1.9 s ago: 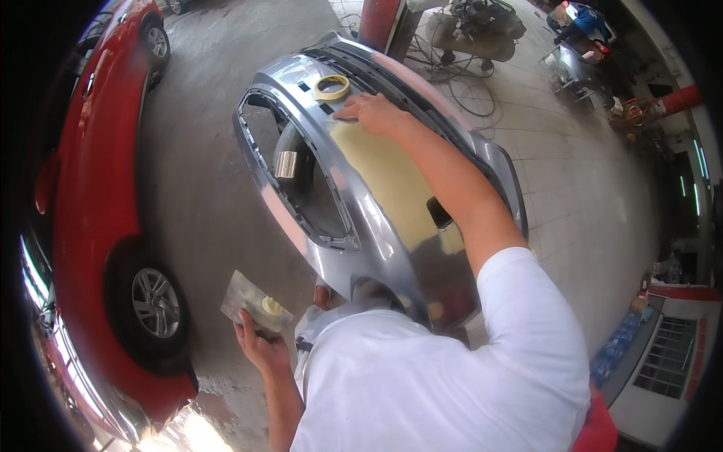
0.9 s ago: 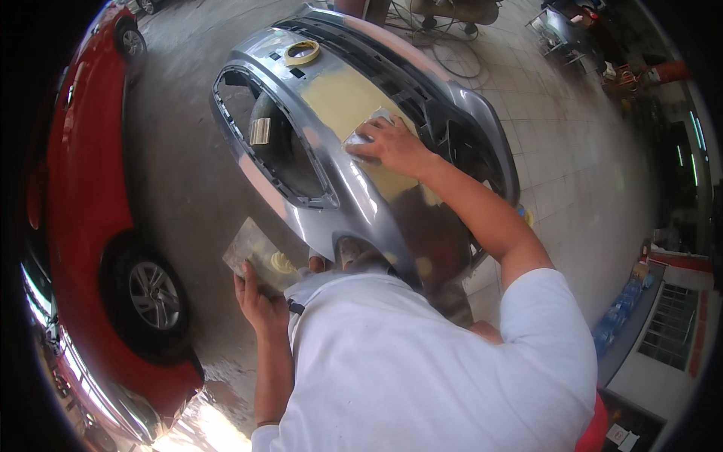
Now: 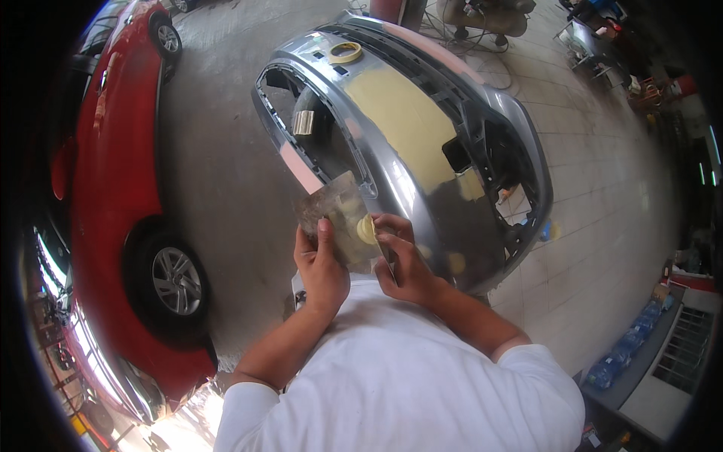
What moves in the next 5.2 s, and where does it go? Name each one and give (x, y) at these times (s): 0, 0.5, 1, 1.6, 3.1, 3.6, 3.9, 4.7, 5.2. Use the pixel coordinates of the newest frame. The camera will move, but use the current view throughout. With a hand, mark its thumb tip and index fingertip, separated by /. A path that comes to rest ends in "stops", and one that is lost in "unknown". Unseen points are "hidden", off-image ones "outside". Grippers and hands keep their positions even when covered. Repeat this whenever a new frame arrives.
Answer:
flat metal putty spreader: (338, 219) (217, 209) (203, 145) (253, 153) (317, 93) stops
flat metal putty spreader: (385, 246) (263, 231) (256, 202) (259, 197) (341, 149) (344, 167) (360, 149) (356, 142) (326, 155)
left hand: (318, 220)/(324, 207) (203, 211)/(210, 201) (191, 144)/(205, 128) (252, 138)/(267, 143) (316, 76)/(328, 93) stops
right hand: (372, 267)/(375, 240) (249, 263)/(234, 245) (248, 220)/(256, 190) (280, 184)/(286, 171) (326, 146)/(340, 135) (327, 163)/(341, 150) (340, 149)/(353, 135) (335, 138)/(349, 127) (307, 154)/(322, 140)

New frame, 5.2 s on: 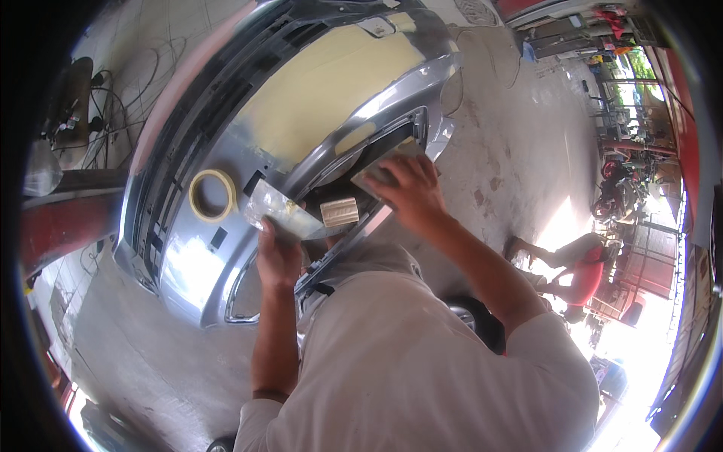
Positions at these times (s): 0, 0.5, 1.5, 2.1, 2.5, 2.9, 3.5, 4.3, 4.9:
flat metal putty spreader: (280, 210) (278, 210) (282, 212) (279, 206) (280, 204) (281, 203) (282, 204) (281, 204) (366, 276)
flat metal putty spreader: (387, 168) (434, 177) (384, 153) (366, 130) (389, 160) (371, 136) (400, 159) (383, 158) (417, 275)
left hand: (261, 220)/(275, 200) (259, 220)/(273, 200) (264, 221)/(275, 205) (262, 216)/(273, 201) (263, 215)/(276, 199) (264, 214)/(275, 200) (262, 216)/(276, 199) (263, 217)/(276, 199) (361, 288)/(349, 269)
right hand: (384, 194)/(368, 179) (440, 191)/(427, 166) (367, 174)/(357, 161) (371, 141)/(355, 131) (385, 180)/(369, 167) (364, 158)/(348, 144) (402, 178)/(383, 160) (390, 171)/(370, 159) (399, 299)/(393, 284)

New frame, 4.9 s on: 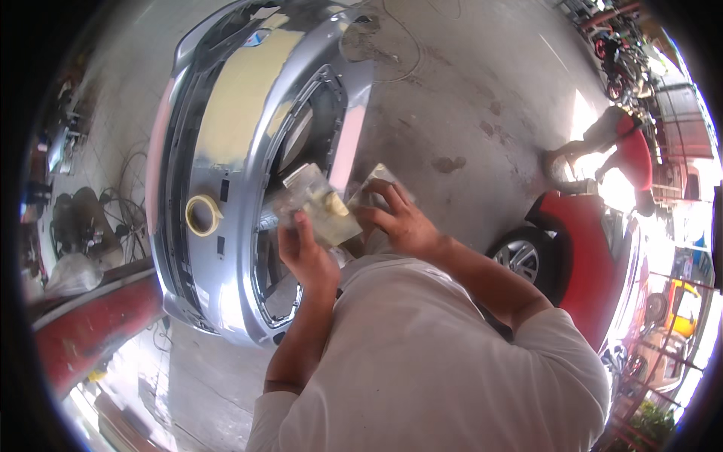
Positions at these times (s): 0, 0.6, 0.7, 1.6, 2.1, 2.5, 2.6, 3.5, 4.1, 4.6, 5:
flat metal putty spreader: (316, 209) (281, 259) (294, 275) (302, 251) (296, 241) (323, 216) (333, 233) (307, 248) (309, 249) (301, 254) (306, 253)
flat metal putty spreader: (380, 192) (391, 223) (394, 204) (356, 184) (370, 190) (355, 241) (374, 230) (364, 111) (355, 194) (369, 111) (357, 137)
left hand: (312, 219)/(303, 210) (269, 269)/(270, 260) (277, 275)/(281, 269) (294, 246)/(294, 238) (283, 238)/(281, 233) (312, 224)/(314, 212) (315, 234)/(319, 225) (299, 244)/(301, 242) (303, 247)/(302, 243) (286, 263)/(294, 245) (296, 249)/(300, 245)
right hand: (379, 225)/(352, 208) (405, 236)/(392, 214) (409, 213)/(399, 187) (350, 203)/(336, 177) (367, 209)/(352, 183) (367, 269)/(349, 254) (378, 259)/(360, 233) (374, 132)/(354, 106) (353, 212)/(332, 189) (370, 124)/(350, 103) (352, 159)/(338, 129)

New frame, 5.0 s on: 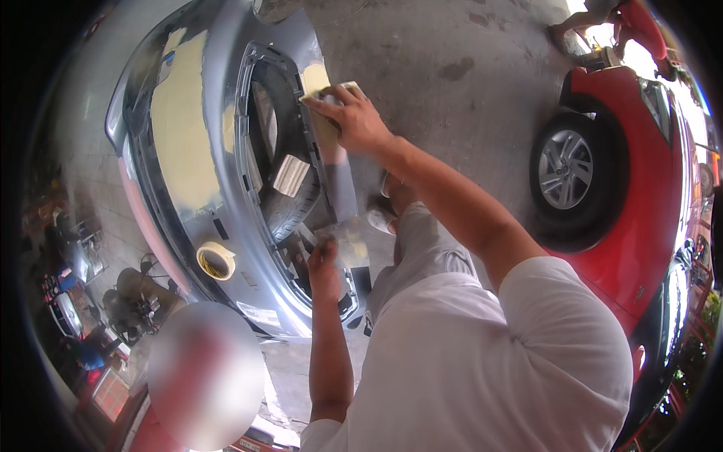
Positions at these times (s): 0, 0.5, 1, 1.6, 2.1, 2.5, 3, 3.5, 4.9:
flat metal putty spreader: (341, 244) (314, 235) (373, 221) (415, 105) (344, 137) (285, 189) (334, 234) (331, 236) (336, 242)
flat metal putty spreader: (333, 98) (360, 185) (443, 166) (471, 155) (416, 86) (372, 186) (332, 114) (351, 120) (322, 83)
left hand: (329, 246)/(332, 237) (300, 245)/(304, 232) (343, 235)/(335, 207) (403, 110)/(378, 86) (338, 137)/(329, 134) (280, 206)/(278, 199) (322, 237)/(327, 230) (319, 243)/(322, 234) (326, 248)/(325, 237)
right hand: (341, 124)/(306, 101) (380, 219)/(342, 211) (439, 203)/(406, 203) (430, 126)/(411, 146) (428, 107)/(411, 78) (395, 181)/(353, 181) (338, 132)/(315, 110) (367, 131)/(336, 115) (335, 103)/(306, 84)

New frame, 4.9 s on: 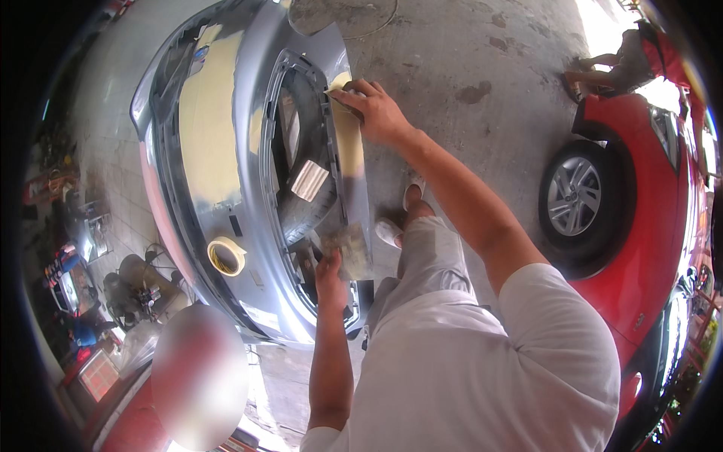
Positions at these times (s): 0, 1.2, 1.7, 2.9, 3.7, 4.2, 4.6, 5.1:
flat metal putty spreader: (346, 251) (346, 228) (326, 221) (343, 249) stops
flat metal putty spreader: (347, 95) (422, 198) (372, 106) (372, 185) (391, 90) (344, 62) (353, 93) (359, 146)
left hand: (335, 255)/(335, 245) (339, 231)/(333, 221) (318, 226)/(316, 226) (333, 249)/(334, 245) (328, 250)/(327, 248) (330, 251)/(330, 251) (332, 251)/(330, 248) (324, 251)/(329, 245)
right hand: (357, 115)/(332, 94) (419, 227)/(388, 216) (389, 125)/(354, 107) (370, 214)/(349, 191) (391, 105)/(368, 82) (365, 74)/(332, 60) (357, 118)/(330, 95) (365, 175)/(340, 150)

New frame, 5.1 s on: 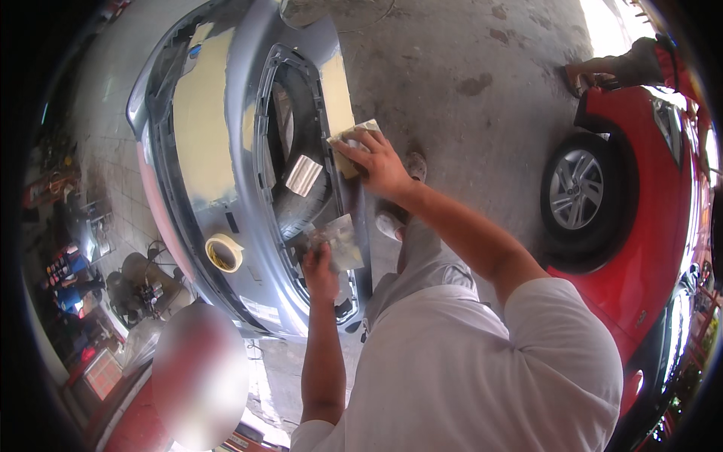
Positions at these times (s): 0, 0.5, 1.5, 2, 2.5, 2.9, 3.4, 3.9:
flat metal putty spreader: (336, 243) (332, 244) (302, 230) (333, 253) (335, 255) stops
flat metal putty spreader: (354, 139) (366, 184) (382, 189) (375, 206) (346, 48) (341, 83) (356, 140) (374, 202)
left hand: (321, 246)/(326, 239) (318, 247)/(320, 238) (287, 243)/(283, 231) (316, 255)/(320, 241) (321, 257)/(322, 244) stops
right hand: (361, 169)/(335, 144) (366, 211)/(343, 190) (396, 210)/(369, 184) (373, 226)/(356, 202) (364, 62)/(332, 45) (346, 105)/(322, 86) (363, 175)/(331, 154) (377, 231)/(350, 219)

